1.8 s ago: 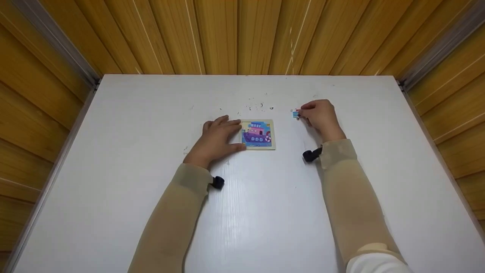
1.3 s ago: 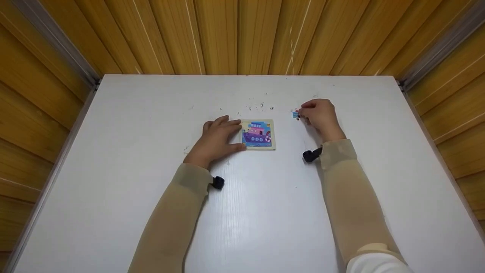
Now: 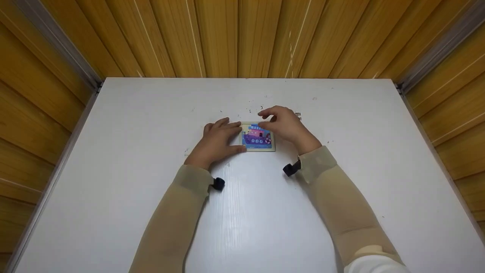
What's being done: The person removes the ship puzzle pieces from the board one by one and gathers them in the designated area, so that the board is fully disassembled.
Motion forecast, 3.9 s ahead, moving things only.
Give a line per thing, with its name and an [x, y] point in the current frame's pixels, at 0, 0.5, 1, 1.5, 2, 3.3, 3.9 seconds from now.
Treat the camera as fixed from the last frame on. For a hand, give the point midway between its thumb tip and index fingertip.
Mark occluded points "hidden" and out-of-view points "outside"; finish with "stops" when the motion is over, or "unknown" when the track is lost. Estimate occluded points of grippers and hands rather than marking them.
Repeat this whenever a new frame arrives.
blue puzzle piece with ship cabin windows: [255, 127] [255, 127] [255, 127] [256, 127] [256, 126] [259, 121] [263, 113]
right hand: [263, 122] [261, 131] [261, 132] [261, 131] [263, 129] [267, 123] [272, 115]

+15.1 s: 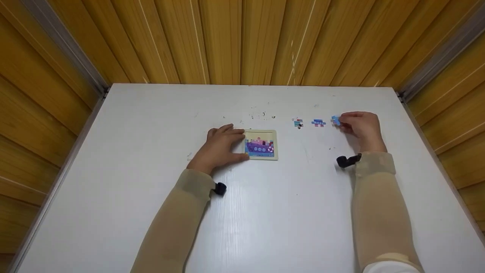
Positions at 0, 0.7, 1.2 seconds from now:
right hand: [344, 119] [345, 123] [335, 114]

